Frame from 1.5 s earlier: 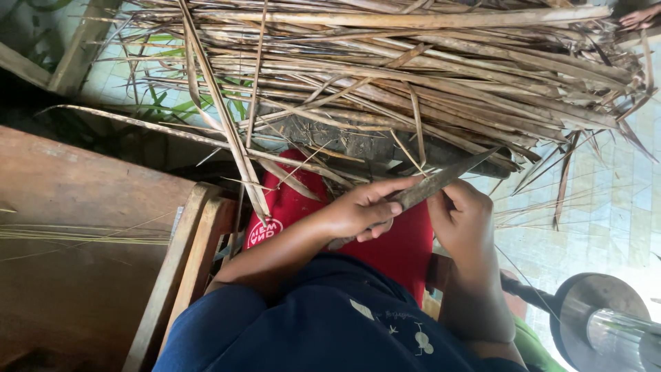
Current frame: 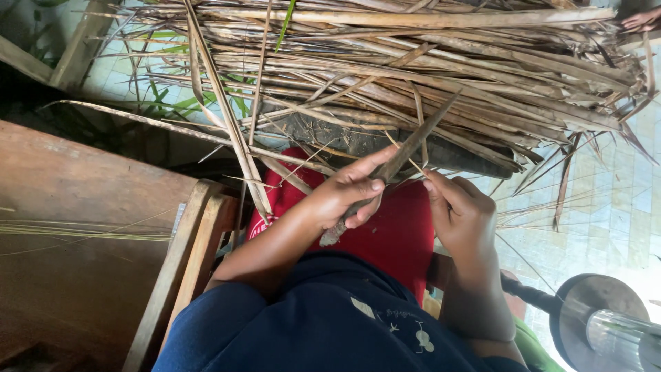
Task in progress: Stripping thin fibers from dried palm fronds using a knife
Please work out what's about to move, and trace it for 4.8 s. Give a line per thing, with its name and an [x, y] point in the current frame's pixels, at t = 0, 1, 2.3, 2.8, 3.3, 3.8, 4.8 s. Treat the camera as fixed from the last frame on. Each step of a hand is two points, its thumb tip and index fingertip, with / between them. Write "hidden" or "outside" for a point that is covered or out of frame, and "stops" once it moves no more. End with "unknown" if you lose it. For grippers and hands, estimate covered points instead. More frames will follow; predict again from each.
long metal knife: [396, 163] [377, 143] [413, 195] [387, 163] [418, 195] [400, 162] [392, 163]
thin palm leaf midrib: [454, 198] [445, 202] [448, 200] [445, 202] [449, 203] [436, 194] [452, 186]
left hand: [381, 186]/[397, 148] [366, 165]/[374, 124] [398, 212]/[417, 176] [372, 186]/[387, 149] [394, 214]/[422, 177] [381, 187]/[402, 146] [386, 179]/[397, 133]
right hand: [429, 180]/[423, 172] [415, 186]/[411, 180] [429, 181]/[422, 187] [418, 186]/[415, 180] [428, 189]/[422, 189] [415, 178]/[412, 170] [429, 170]/[435, 171]

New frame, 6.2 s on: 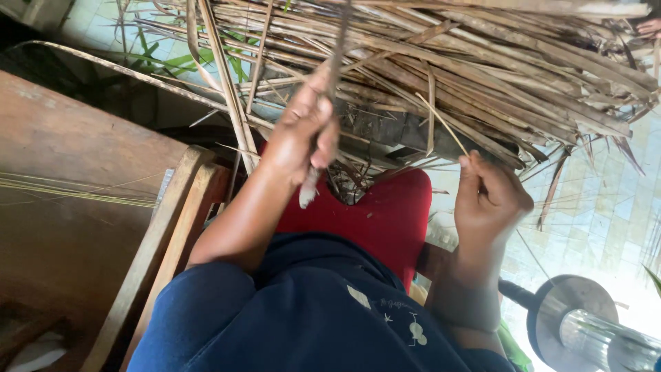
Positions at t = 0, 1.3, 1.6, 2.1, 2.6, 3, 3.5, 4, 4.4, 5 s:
long metal knife: [330, 91] [407, 161] [415, 160] [359, 109] [379, 125] [378, 135] [368, 130] [339, 154] [326, 123] [366, 169]
thin palm leaf midrib: [470, 158] [441, 161] [442, 163] [434, 170] [428, 148] [413, 154] [389, 150] [388, 188] [415, 198] [421, 228]
left hand: [328, 104]/[335, 57] [395, 175]/[412, 135] [398, 172]/[422, 141] [346, 125]/[360, 92] [362, 146]/[374, 111] [371, 143]/[384, 114] [361, 136]/[374, 118] [344, 148]/[353, 139] [324, 120]/[342, 109] [361, 173]/[375, 178]
right hand: [466, 157]/[474, 156] [436, 149]/[441, 153] [436, 155]/[437, 157] [422, 157]/[422, 153] [432, 158]/[419, 151] [416, 162]/[404, 157] [388, 158]/[384, 148] [400, 206]/[401, 194] [466, 198]/[478, 190] [375, 174]/[352, 171]

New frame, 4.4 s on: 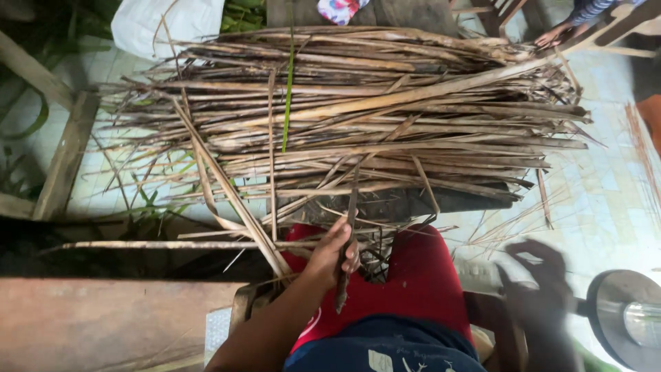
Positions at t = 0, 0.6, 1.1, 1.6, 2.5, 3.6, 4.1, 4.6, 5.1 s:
long metal knife: [349, 229] [405, 263] [455, 223] [479, 195] [451, 187] [398, 179] [428, 210] stops
thin palm leaf midrib: [454, 271] [475, 299] [503, 239] [516, 212] [473, 196] [445, 215] [451, 218] stops
left hand: [348, 229]/[357, 212] [404, 270]/[413, 265] [453, 236]/[458, 212] [483, 199]/[478, 168] [443, 197]/[447, 169] [392, 191]/[392, 155] [420, 220]/[429, 193] [420, 228]/[427, 201] [423, 227]/[433, 193]
right hand: [501, 260]/[509, 251] [414, 264]/[389, 264] [465, 213]/[451, 233] [497, 193]/[480, 212] [466, 200]/[465, 182] [438, 213]/[421, 211] [438, 211]/[427, 205] [439, 213]/[432, 225] [445, 210]/[438, 225]

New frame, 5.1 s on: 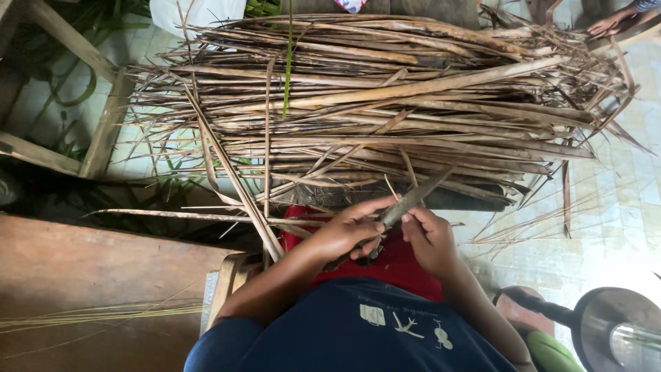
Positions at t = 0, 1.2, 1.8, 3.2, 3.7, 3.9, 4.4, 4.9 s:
long metal knife: [390, 217] [376, 184] [391, 196] [400, 216] [384, 191] [334, 164] [392, 206] [363, 182]
thin palm leaf midrib: [411, 219] [414, 209] [407, 204] [412, 231] [413, 225] [415, 221] [405, 206] [410, 208]
left hand: [382, 228]/[397, 197] [369, 193]/[376, 164] [380, 209]/[386, 179] [388, 228]/[410, 197] [367, 208]/[384, 178] [330, 180]/[332, 147] [380, 218]/[393, 186] [353, 197]/[363, 164]
right hand: [405, 214]/[398, 227] [414, 212]/[403, 206] [406, 204]/[399, 204] [413, 223]/[412, 223] [415, 225]/[405, 229] [424, 225]/[413, 228] [409, 213]/[406, 206] [418, 216]/[415, 209]

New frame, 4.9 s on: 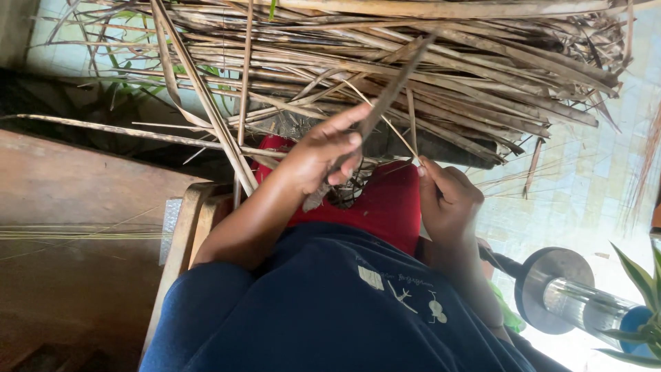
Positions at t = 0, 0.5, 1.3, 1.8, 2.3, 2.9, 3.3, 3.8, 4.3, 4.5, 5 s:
long metal knife: [371, 121] [379, 120] [368, 137] [359, 123] [389, 157] [300, 92] [224, 100] [415, 190] [397, 133] [416, 166] [416, 164]
thin palm leaf midrib: [418, 158] [414, 155] [405, 153] [418, 151] [394, 150] [417, 154] [446, 145] [466, 129] [406, 133] [409, 139] [421, 135]
left hand: [357, 137]/[372, 98] [362, 141]/[377, 108] [356, 150]/[374, 115] [347, 142]/[356, 96] [371, 170]/[392, 141] [295, 116]/[299, 72] [216, 107]/[218, 51] [378, 212]/[416, 179] [379, 152]/[400, 119] [397, 181]/[426, 154] [397, 178]/[426, 141]
right hand: [424, 168]/[422, 160] [428, 171]/[424, 166] [425, 174]/[420, 170] [430, 172]/[421, 170] [415, 172]/[406, 170] [466, 191]/[456, 190] [564, 166]/[549, 167] [497, 173]/[509, 180] [446, 177]/[450, 172] [440, 178]/[448, 174] [454, 180]/[460, 176]

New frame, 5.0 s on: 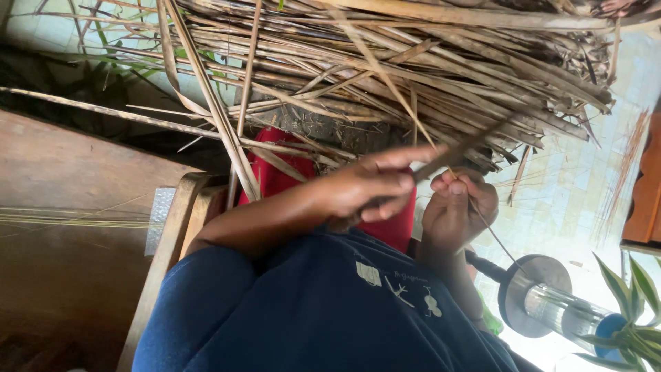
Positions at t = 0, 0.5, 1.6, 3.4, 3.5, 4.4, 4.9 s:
long metal knife: [429, 168] [378, 97] [398, 164] [349, 111] [336, 101] [331, 123] [412, 182]
thin palm leaf midrib: [429, 139] [412, 120] [461, 108] [446, 158] [450, 164] [461, 103] [408, 125]
left hand: [409, 181]/[439, 147] [360, 119]/[378, 76] [382, 171]/[406, 128] [344, 122]/[358, 91] [330, 117]/[341, 85] [328, 126]/[341, 89] [399, 192]/[426, 165]
right hand: [459, 186]/[466, 183] [478, 196]/[482, 195] [494, 200]/[498, 202] [540, 211]/[533, 224] [535, 241]/[541, 240] [525, 209]/[523, 220] [431, 187]/[429, 194]

